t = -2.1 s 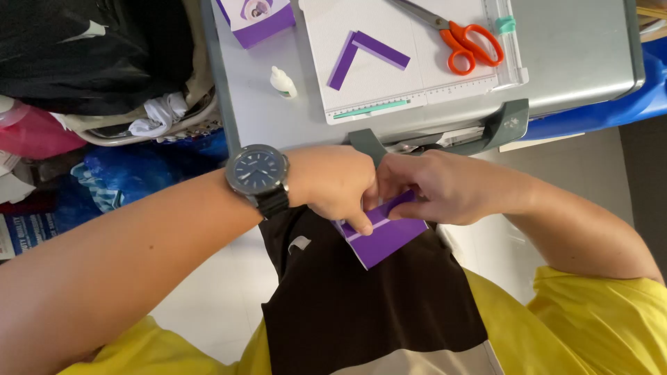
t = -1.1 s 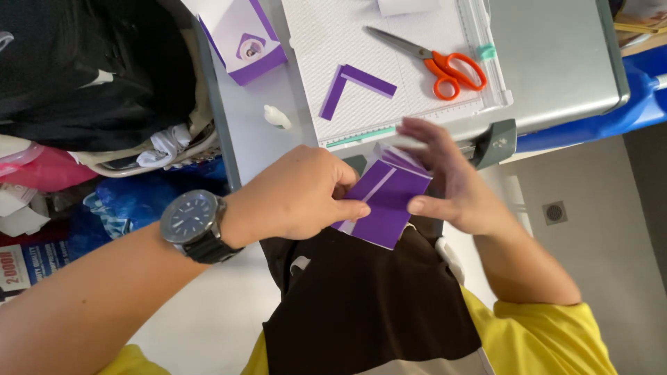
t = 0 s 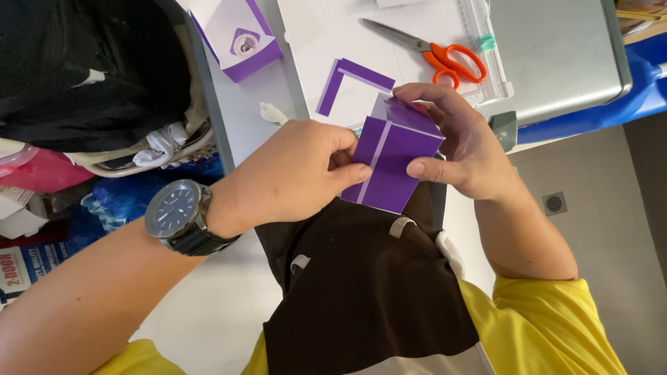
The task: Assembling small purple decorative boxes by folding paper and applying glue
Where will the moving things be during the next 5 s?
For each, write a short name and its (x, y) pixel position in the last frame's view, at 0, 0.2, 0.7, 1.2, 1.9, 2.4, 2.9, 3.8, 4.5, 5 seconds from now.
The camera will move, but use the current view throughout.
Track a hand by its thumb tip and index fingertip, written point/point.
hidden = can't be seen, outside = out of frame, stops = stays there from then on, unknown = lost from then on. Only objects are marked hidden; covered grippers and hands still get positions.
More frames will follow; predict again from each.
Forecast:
folded purple and white card box: (401, 156) (401, 154) (397, 149) (397, 145) (398, 146) (399, 139) (400, 139) (399, 139) (408, 135) (409, 134)
purple paper strip: (365, 156) (365, 149) (364, 143) (359, 148) (362, 147) (368, 137) (370, 135) (369, 138) stops
left hand: (367, 169)/(336, 185) (369, 162)/(346, 176) (367, 158)/(333, 167) (362, 161)/(326, 170) (365, 159)/(337, 170) (373, 149)/(343, 161) (375, 147)/(347, 159) (375, 149)/(353, 162) (375, 157)/(357, 162) (374, 156)/(358, 163)
right hand: (411, 169)/(407, 101) (413, 160)/(403, 97) (409, 155)/(404, 93) (403, 162)/(405, 89) (405, 161)/(409, 87) (414, 145)/(407, 80) (417, 140)/(409, 80) (415, 139)/(410, 81) (417, 159)/(428, 81) (416, 156)/(424, 79)

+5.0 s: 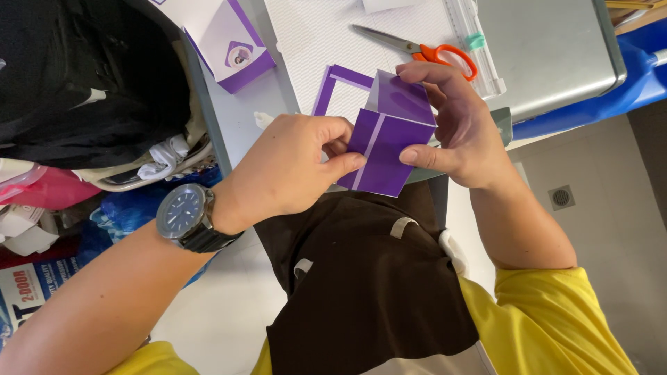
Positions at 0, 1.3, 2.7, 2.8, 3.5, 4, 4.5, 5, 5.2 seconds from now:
folded purple and white card box: (399, 135) (410, 76) (391, 66) stops
orange-handled scissors: (421, 51) (421, 51) (315, 213) (301, 215) (274, 214) (275, 209) (277, 206) (282, 203) (284, 200)
purple paper strip: (359, 146) (329, 56) (244, 205) (243, 204) (238, 195) (238, 197) (240, 195) (243, 193) (244, 192)
left hand: (364, 158)/(349, 166) (344, 79)/(340, 65) (253, 205)/(232, 184) (253, 203)/(218, 177) (243, 195)/(201, 170) (243, 195)/(203, 170) (245, 195)/(209, 171) (248, 193)/(214, 169) (249, 191)/(216, 167)
right hand: (405, 157)/(409, 81) (403, 105)/(434, 39) (334, 252)/(327, 217) (319, 250)/(314, 218) (287, 243)/(290, 214) (285, 241)/(289, 216) (286, 239)/(290, 216) (288, 235)/(293, 215) (289, 233)/(295, 213)

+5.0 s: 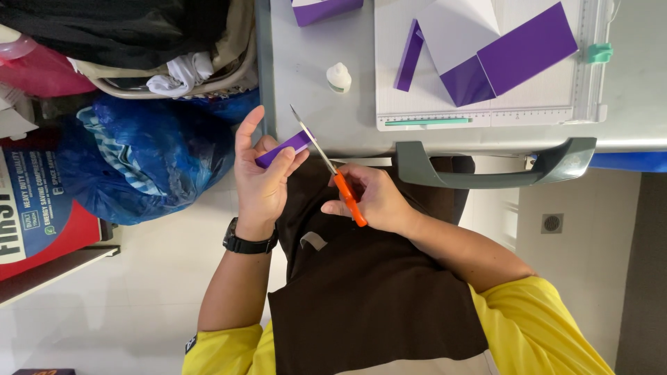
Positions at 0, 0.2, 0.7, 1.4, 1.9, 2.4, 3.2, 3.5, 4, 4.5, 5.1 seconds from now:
folded purple and white card box: (488, 52) (488, 52) (488, 52) (488, 52) (488, 52) (488, 52) (513, 79) (527, 114) (520, 118) (515, 118) (514, 117)
orange-handled scissors: (338, 178) (340, 176) (342, 170) (346, 167) (591, 154) (666, 62) outside stops
purple paper strip: (283, 149) (285, 147) (288, 143) (290, 141) (289, 149) (542, 46) (525, 42) (542, 118) (536, 134) (527, 134) (525, 130)
left hand: (290, 150)/(257, 111) (292, 148)/(260, 110) (294, 145)/(263, 107) (295, 141)/(265, 104) (290, 148)/(278, 127) (508, 70)/(534, 37) (508, 52)/(529, 48) (536, 125)/(550, 109) (529, 148)/(546, 133) (519, 148)/(535, 138) (520, 142)/(532, 133)
right hand: (324, 210)/(332, 187) (325, 208)/(334, 186) (328, 202)/(337, 183) (337, 203)/(339, 187) (536, 166)/(546, 153) (643, 98)/(666, 56) (551, 115)/(616, 37) (597, 146)/(609, 58) (583, 153)/(601, 65) (575, 154)/(595, 66) (572, 148)/(590, 63)

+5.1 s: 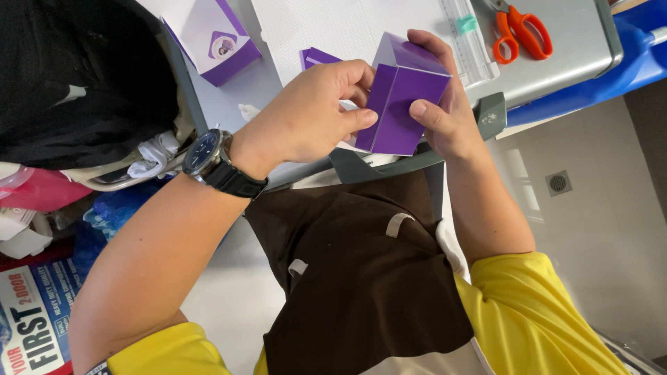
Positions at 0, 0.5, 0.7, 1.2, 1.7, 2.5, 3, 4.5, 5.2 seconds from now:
folded purple and white card box: (410, 98) (442, 73) (471, 65) (409, 22) stops
orange-handled scissors: (508, 16) (508, 16) (508, 16) (508, 16) (508, 16) (508, 16) outside (239, 209) (248, 206)
purple paper strip: (376, 105) (331, 92) (301, 119) (265, 152) stops
purple paper strip: (313, 81) (313, 81) (313, 81) (313, 81) (312, 77) (320, 135) (328, 193) (208, 186) (210, 191)
left hand: (375, 116)/(382, 106) (306, 89)/(317, 77) (275, 178)/(283, 175) (267, 160)/(268, 153) (302, 173)/(299, 171) (292, 101)/(266, 55) (345, 197)/(339, 191) (228, 175)/(212, 172) (228, 175)/(213, 175)
right hand: (416, 107)/(413, 38) (467, 85)/(472, 21) (473, 83)/(520, 20) (384, 64)/outside (309, 89)/(316, 70) (546, 24)/outside (567, 35)/outside (262, 231)/(267, 209) (259, 232)/(265, 212)

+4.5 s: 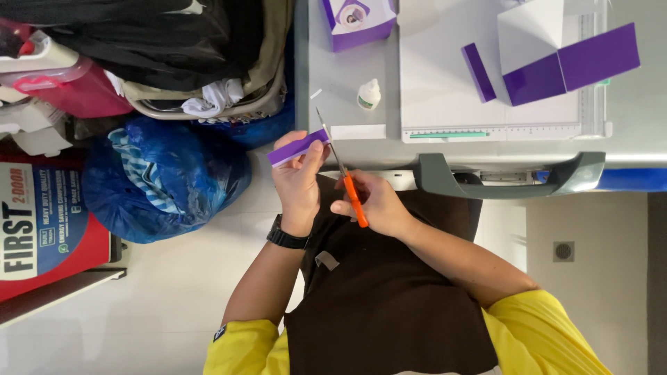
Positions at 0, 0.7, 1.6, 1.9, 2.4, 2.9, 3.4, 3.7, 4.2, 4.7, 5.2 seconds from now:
orange-handled scissors: (347, 181) (351, 181) (349, 173) (351, 169) (568, 186) outside (661, 92) stops
small white glue bottle: (368, 95) (368, 95) (368, 95) (368, 95) (368, 95) (368, 95) (368, 95) (368, 95) (368, 95) (372, 107) (420, 134)
purple paper strip: (298, 147) (301, 152) (300, 144) (302, 139) (275, 139) (317, 149) (377, 170) (451, 190) (453, 177) (444, 120) (449, 98)
left hand: (320, 143)/(304, 134) (323, 143)/(306, 138) (323, 137)/(308, 131) (323, 133)/(309, 127) (291, 139)/(275, 121) (334, 159)/(315, 139) (382, 188)/(372, 189) (436, 208)/(428, 202) (381, 118)/(344, 80) (390, 114)/(383, 95) (439, 151)/(426, 129)
right hand: (332, 209)/(338, 188) (331, 209)/(337, 191) (332, 200)/(338, 187) (334, 196)/(339, 184) (542, 251)/(508, 206) (656, 123)/(662, 104) (613, 158)/(598, 159) (437, 185)/(437, 190) (463, 165)/(453, 179) (443, 116)/(453, 89) (416, 164)/(427, 122)

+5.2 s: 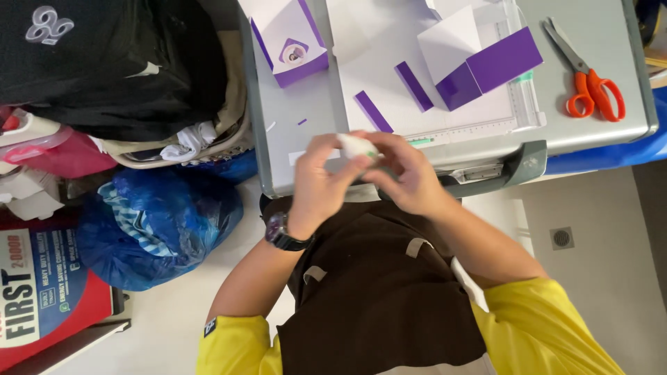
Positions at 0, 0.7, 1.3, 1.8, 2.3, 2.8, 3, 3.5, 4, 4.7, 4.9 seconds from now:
small white glue bottle: (359, 148) (448, 171) (394, 124) (362, 152) (355, 165) (355, 168) (355, 171) (360, 174) (362, 174) (361, 186) (358, 190)
purple paper strip: (373, 112) (387, 123) (264, 192) (297, 199) (312, 209) (315, 210) stops
left hand: (375, 161)/(360, 142) (384, 133)/(373, 113) (265, 186)/(259, 178) (298, 199)/(290, 174) (310, 208)/(306, 184) (312, 210)/(307, 186) (312, 209)/(308, 185) stops
right hand: (356, 176)/(360, 136) (456, 182)/(451, 163) (409, 126)/(393, 115) (350, 166)/(351, 139) (335, 179)/(341, 150) (334, 182)/(338, 153) (335, 184)/(338, 156) (340, 187)/(344, 158) (340, 186)/(346, 156) (342, 199)/(348, 169) (336, 202)/(342, 171)

